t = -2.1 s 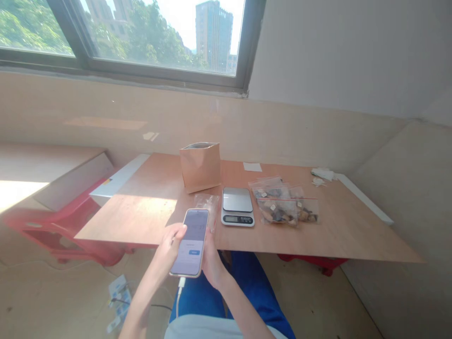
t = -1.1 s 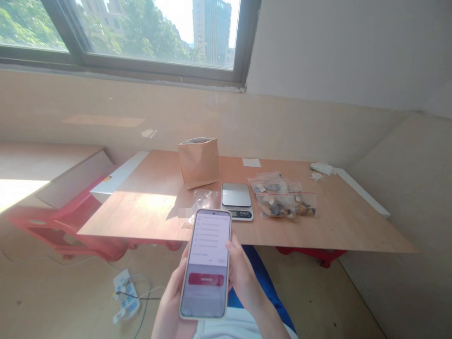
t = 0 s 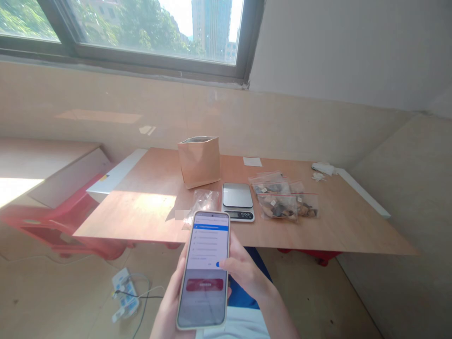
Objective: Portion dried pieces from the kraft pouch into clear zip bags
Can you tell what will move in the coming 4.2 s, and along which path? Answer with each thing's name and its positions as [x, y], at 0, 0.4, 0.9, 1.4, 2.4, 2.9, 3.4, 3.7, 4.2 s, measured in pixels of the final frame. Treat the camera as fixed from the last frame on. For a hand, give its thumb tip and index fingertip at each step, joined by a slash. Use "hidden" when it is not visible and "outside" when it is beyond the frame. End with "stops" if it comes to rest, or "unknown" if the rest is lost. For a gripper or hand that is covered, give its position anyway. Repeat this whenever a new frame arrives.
smartphone with white cable: [206, 268] [199, 258] [175, 220] [160, 211] stops
left hand: [192, 267]/[185, 248] [196, 264]/[187, 240] [168, 229]/[167, 216] [153, 216]/[160, 208] [151, 224]/[144, 216] [154, 228]/[146, 214] [149, 219]/[147, 214] [153, 222]/[147, 214] unknown
right hand: [217, 262]/[211, 228] [214, 251]/[205, 225] [179, 241]/[181, 221] [169, 229]/[173, 214] [234, 236]/[227, 226] [281, 235]/[277, 228] [291, 216]/[288, 210] [290, 193]/[288, 186] [276, 188]/[272, 188]

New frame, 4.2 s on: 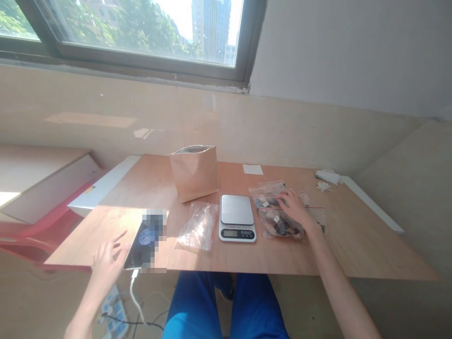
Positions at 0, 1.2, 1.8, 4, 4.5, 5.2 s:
clear zip bag with red seal: [281, 221] [225, 237] [224, 236] [207, 231] [206, 227] [202, 222]
handful of dried pieces: hidden hidden hidden [209, 237] [221, 220] [193, 140]
right hand: [280, 201]/[275, 201] [226, 227]/[220, 228] [226, 228]/[222, 226] [202, 242]/[199, 233] [213, 212]/[211, 219] [191, 139]/[189, 140]

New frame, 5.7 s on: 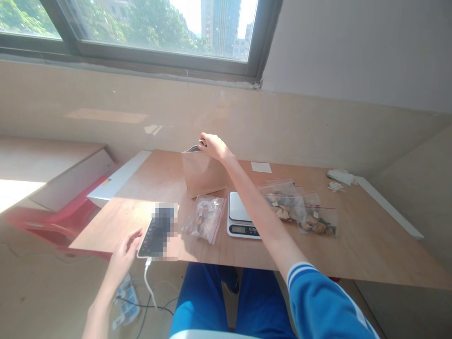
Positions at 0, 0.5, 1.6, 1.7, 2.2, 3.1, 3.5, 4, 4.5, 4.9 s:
left hand: [141, 235]/[142, 230] [145, 235]/[146, 228] [151, 242]/[146, 227] [148, 239]/[147, 227] [138, 234]/[146, 227] [140, 235]/[147, 227] [142, 234]/[147, 227] stops
right hand: [200, 143]/[200, 143] [203, 138]/[203, 141] [206, 136]/[201, 137] [208, 140]/[202, 141] [168, 235]/[164, 226] [164, 242]/[159, 241] [195, 231]/[187, 228] [217, 208]/[218, 208] [214, 217]/[207, 216] [211, 221]/[209, 212]

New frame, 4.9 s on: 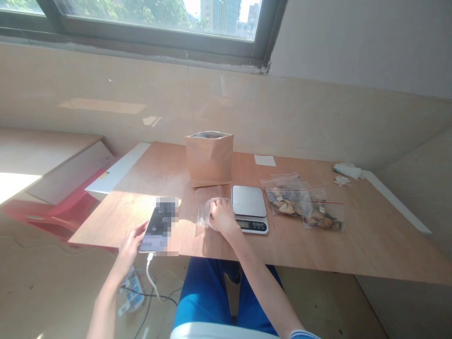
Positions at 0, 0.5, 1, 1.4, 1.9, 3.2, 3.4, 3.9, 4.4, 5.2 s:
clear zip bag with red seal: [210, 213] [214, 211] [227, 202] [226, 201] [225, 199] [223, 205] [224, 204] [221, 206] stops
left hand: [144, 230]/[148, 222] [144, 228]/[147, 221] [216, 205]/[219, 212] [215, 205]/[220, 207] [215, 207]/[218, 209] [215, 208]/[215, 209] [213, 208]/[213, 209] [211, 207]/[211, 209] [213, 208]/[212, 210] [208, 205]/[209, 209]
right hand: [213, 215]/[212, 206] [208, 215]/[210, 200] [218, 200]/[217, 192] [217, 198]/[217, 197] [217, 203]/[217, 198] [222, 200]/[218, 206] [223, 201]/[222, 208] [216, 204]/[214, 207] [217, 209]/[219, 214] [217, 211]/[219, 216]

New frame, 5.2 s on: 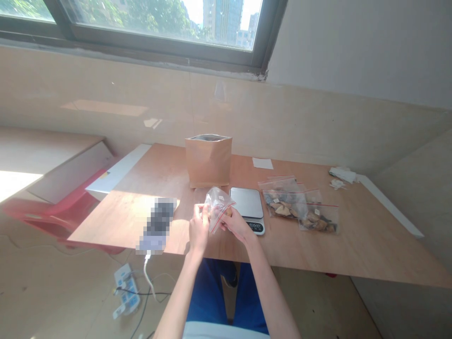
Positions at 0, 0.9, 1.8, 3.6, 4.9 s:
clear zip bag with red seal: [218, 207] [215, 209] [220, 207] [208, 209] [208, 209]
handful of dried pieces: [227, 214] [226, 215] [229, 216] [206, 138] hidden
left hand: [207, 206]/[207, 210] [210, 208]/[210, 212] [215, 210]/[213, 211] [135, 233]/[139, 230] [144, 231]/[146, 230]
right hand: [215, 211]/[217, 217] [215, 216]/[221, 222] [217, 216]/[218, 217] [207, 141]/[208, 141] [204, 139]/[204, 147]

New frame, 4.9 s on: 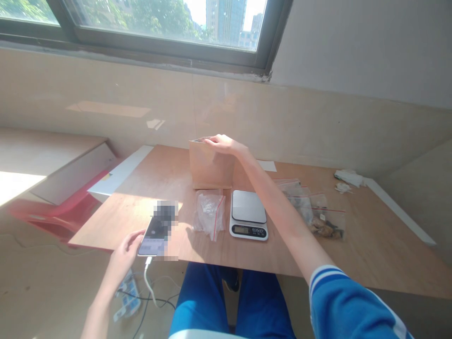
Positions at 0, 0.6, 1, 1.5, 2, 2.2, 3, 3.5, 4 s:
left hand: [145, 235]/[147, 233] [139, 232]/[142, 230] [200, 223]/[197, 216] [204, 213]/[208, 210] [201, 211]/[205, 216] [197, 212]/[199, 215] [124, 233]/[131, 230] [126, 233]/[132, 230] unknown
right hand: [207, 141]/[206, 149] [212, 192]/[211, 187] [220, 207]/[217, 194] [221, 201]/[229, 194] [226, 218]/[229, 212] [224, 216]/[227, 209] [162, 235]/[158, 233] [166, 234]/[161, 238] [198, 222]/[187, 218]

